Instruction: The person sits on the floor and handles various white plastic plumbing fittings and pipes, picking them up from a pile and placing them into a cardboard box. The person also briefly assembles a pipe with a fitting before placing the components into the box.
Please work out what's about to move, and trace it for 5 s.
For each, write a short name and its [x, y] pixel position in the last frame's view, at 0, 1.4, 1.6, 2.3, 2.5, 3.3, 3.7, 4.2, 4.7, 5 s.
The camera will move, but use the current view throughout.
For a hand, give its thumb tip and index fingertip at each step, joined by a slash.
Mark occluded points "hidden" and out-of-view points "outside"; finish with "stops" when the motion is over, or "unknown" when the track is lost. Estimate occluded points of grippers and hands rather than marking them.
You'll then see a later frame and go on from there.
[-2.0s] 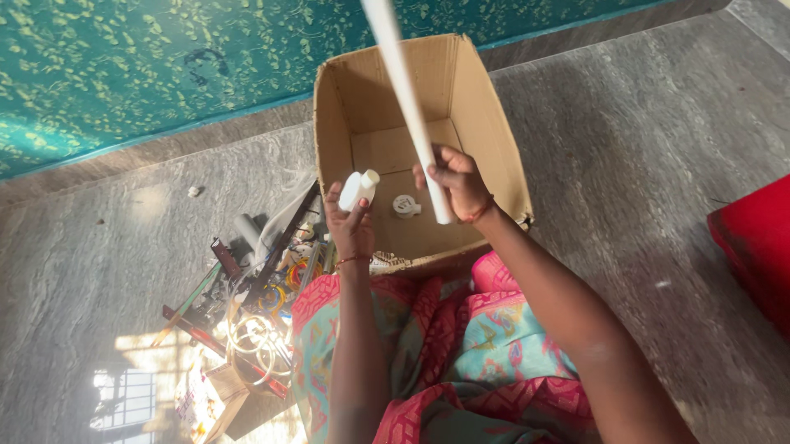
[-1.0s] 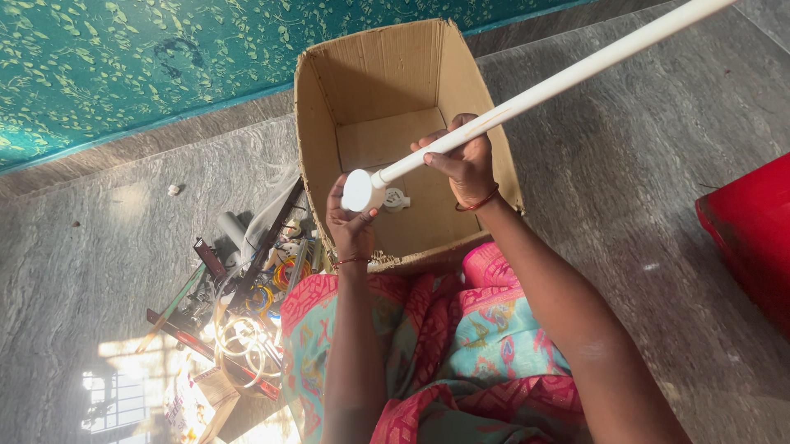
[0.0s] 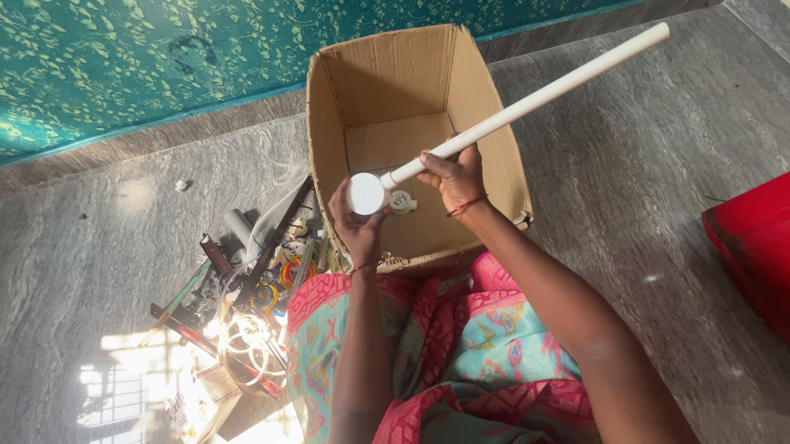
long white PVC pipe: [525, 106] [468, 142] [442, 155] [453, 156] [452, 161] [451, 161] [456, 160] [460, 163] [457, 172] [457, 172]
round white junction box fitting: [365, 194] [333, 203] [322, 205] [305, 207] stops
left hand: [390, 208]/[347, 178] [328, 199]/[326, 192] [317, 202]/[317, 196] [302, 205]/[307, 194] [300, 206]/[304, 196] [294, 211]/[303, 200] [293, 209]/[305, 200] [301, 205]/[310, 196] stops
right hand: [425, 154]/[443, 141] [410, 176]/[413, 182] [415, 172]/[425, 167] [412, 178]/[417, 160] [412, 181]/[417, 166] [417, 174]/[399, 166] [415, 176]/[395, 172] [409, 184]/[403, 172] [413, 187]/[410, 178] [419, 185]/[407, 175]

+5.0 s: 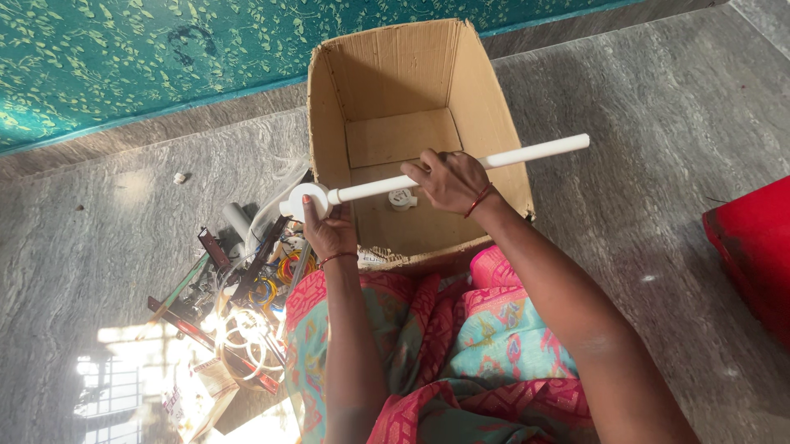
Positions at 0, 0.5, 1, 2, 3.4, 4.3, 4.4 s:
long white PVC pipe: [462, 169] [454, 154] [457, 160] [445, 173] [442, 183] [433, 197] [433, 198]
round white junction box fitting: [309, 202] [303, 207] [304, 205] [290, 196] [285, 188] [281, 202] [282, 201]
right hand: [423, 182]/[411, 171] [422, 170]/[420, 165] [420, 177]/[424, 170] [409, 188]/[408, 175] [401, 197]/[401, 180] [386, 208]/[383, 191] [385, 207]/[384, 192]

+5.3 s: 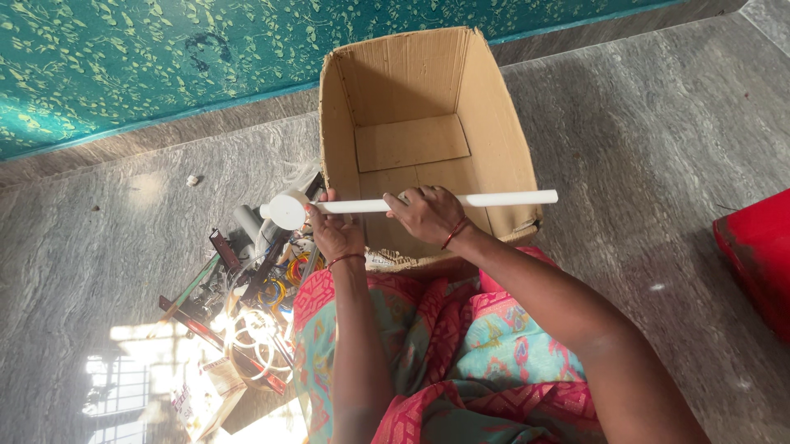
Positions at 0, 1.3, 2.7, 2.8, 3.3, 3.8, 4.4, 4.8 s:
long white PVC pipe: [437, 202] [437, 202] [455, 138] [447, 143] [442, 154] [443, 153] [445, 153] [454, 157]
round white junction box fitting: [289, 211] [294, 213] [529, 52] [538, 74] [516, 88] [517, 86] [518, 83] [535, 86]
left hand: [305, 208]/[320, 197] [304, 210]/[319, 201] [259, 257]/[251, 251] [260, 261]/[255, 255] [279, 250]/[271, 250] [283, 251]/[272, 252] [261, 273]/[265, 281] [271, 300]/[268, 300]
right hand: [391, 215]/[388, 196] [392, 214]/[394, 200] [438, 149]/[445, 139] [432, 153]/[439, 143] [430, 164]/[435, 153] [428, 164]/[434, 152] [428, 163]/[438, 149] [439, 165]/[449, 152]

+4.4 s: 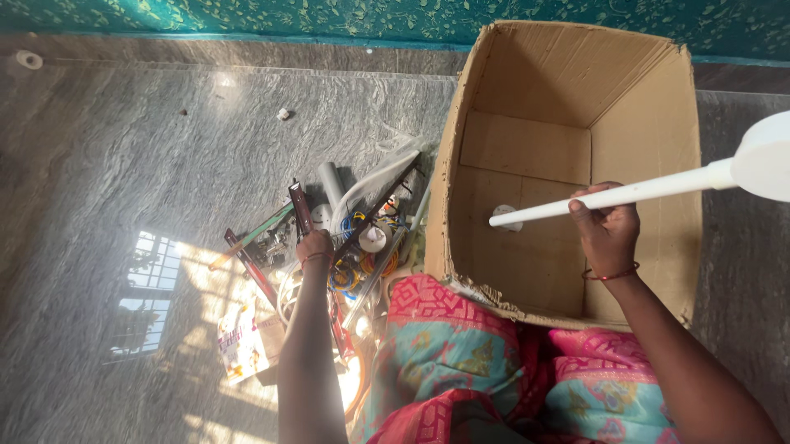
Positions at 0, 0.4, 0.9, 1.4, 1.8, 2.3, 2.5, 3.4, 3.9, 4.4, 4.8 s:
long white PVC pipe: [602, 200] [611, 208] [661, 219] [656, 212] [670, 220] [666, 229] [652, 221] [652, 220] [615, 221] hidden hidden
round white junction box fitting: [767, 157] [789, 170] hidden hidden hidden hidden hidden hidden [777, 199] [618, 258] [603, 231]
shiny grey tube: hidden hidden hidden hidden hidden hidden hidden [344, 255] [346, 332] [447, 384] [411, 288]
coiled white cable: [288, 296] [288, 296] [288, 296] [284, 326] [291, 325] [272, 330] [273, 334] [265, 346] stops
small printed carton: [249, 342] [249, 342] [249, 342] [249, 342] [249, 342] [242, 347] [239, 354] [236, 371] stops
left hand: [321, 232]/[321, 240] [323, 265]/[320, 263] [280, 306]/[278, 296] [294, 308]/[289, 291] [336, 348]/[329, 337] [299, 345]/[292, 338] [312, 322]/[307, 316] [338, 257]/[331, 257] [370, 314]/[348, 318] [481, 382]/[462, 385] [326, 286]/[286, 319]
right hand: [574, 204]/[593, 190] [587, 210]/[607, 199] [631, 216]/[657, 208] [638, 205]/[662, 203] [658, 212]/[679, 213] [666, 219]/[685, 219] [654, 212]/[673, 210] [644, 211]/[668, 206] [592, 219]/[620, 205] [590, 245]/[607, 232] [616, 253]/[630, 237]

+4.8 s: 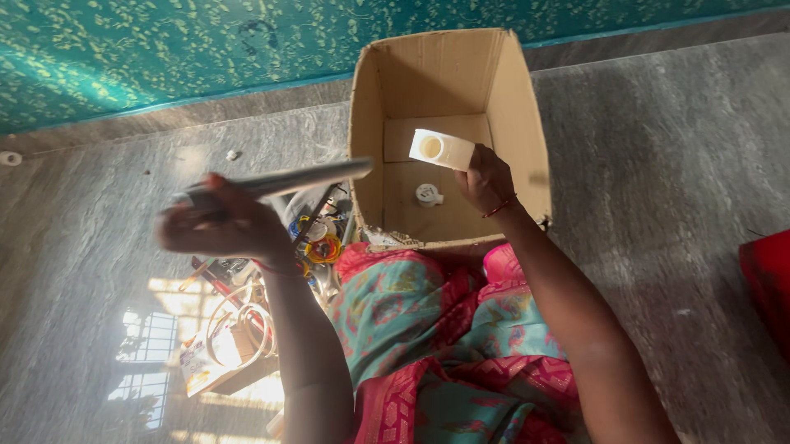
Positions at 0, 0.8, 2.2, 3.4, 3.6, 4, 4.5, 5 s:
long white PVC pipe: hidden [508, 160] [510, 162] [493, 189] [495, 187] [498, 188] [499, 192] [486, 205]
round white junction box fitting: [442, 149] [402, 101] [372, 207] [354, 220] [355, 220] [357, 220] [357, 219] [346, 217]
shiny grey tube: [274, 184] [354, 233] [286, 231] [259, 233] [260, 232] [252, 228] [247, 222] [219, 224]
left hand: [207, 181]/[186, 207] [326, 213]/[331, 220] [287, 209]/[280, 214] [280, 212]/[288, 214] [279, 210]/[292, 214] [282, 209]/[276, 215] [283, 204]/[266, 224] [277, 203]/[245, 212]
right hand: [458, 164]/[459, 148] [491, 150]/[482, 135] [473, 174]/[452, 168] [436, 203]/[404, 200] [441, 200]/[405, 199] [443, 201]/[407, 199] [434, 213]/[408, 203] [419, 226]/[399, 206]

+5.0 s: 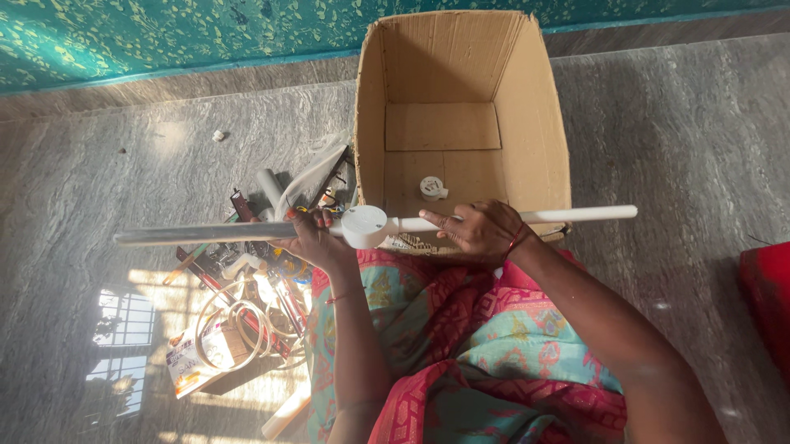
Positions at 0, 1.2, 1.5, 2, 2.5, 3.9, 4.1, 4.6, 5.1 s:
long white PVC pipe: [518, 218] [549, 187] [555, 170] [567, 153] [573, 190] [586, 152] [552, 156] [461, 162] [416, 168]
round white junction box fitting: [364, 226] [380, 220] [387, 211] [408, 185] [435, 194] [779, 60] [737, 101] [578, 126] [480, 133]
shiny grey tube: [225, 233] [276, 239] [284, 234] [295, 210] [314, 203] [403, 178] [409, 172] [355, 161] [371, 186]
left hand: [290, 211]/[253, 218] [264, 228]/[276, 217] [279, 221]/[293, 220] [333, 200]/[323, 186] [361, 200]/[345, 186] [431, 210]/[419, 194] [436, 207]/[426, 186] [384, 198]/[372, 172] [396, 223]/[384, 201]
right hand: [442, 238]/[423, 216] [471, 200]/[441, 195] [476, 186]/[460, 175] [494, 167]/[480, 153] [447, 213]/[452, 167] [730, 91]/[754, 78] [709, 106]/[702, 105] [492, 143]/[491, 143] [441, 137]/[443, 144]

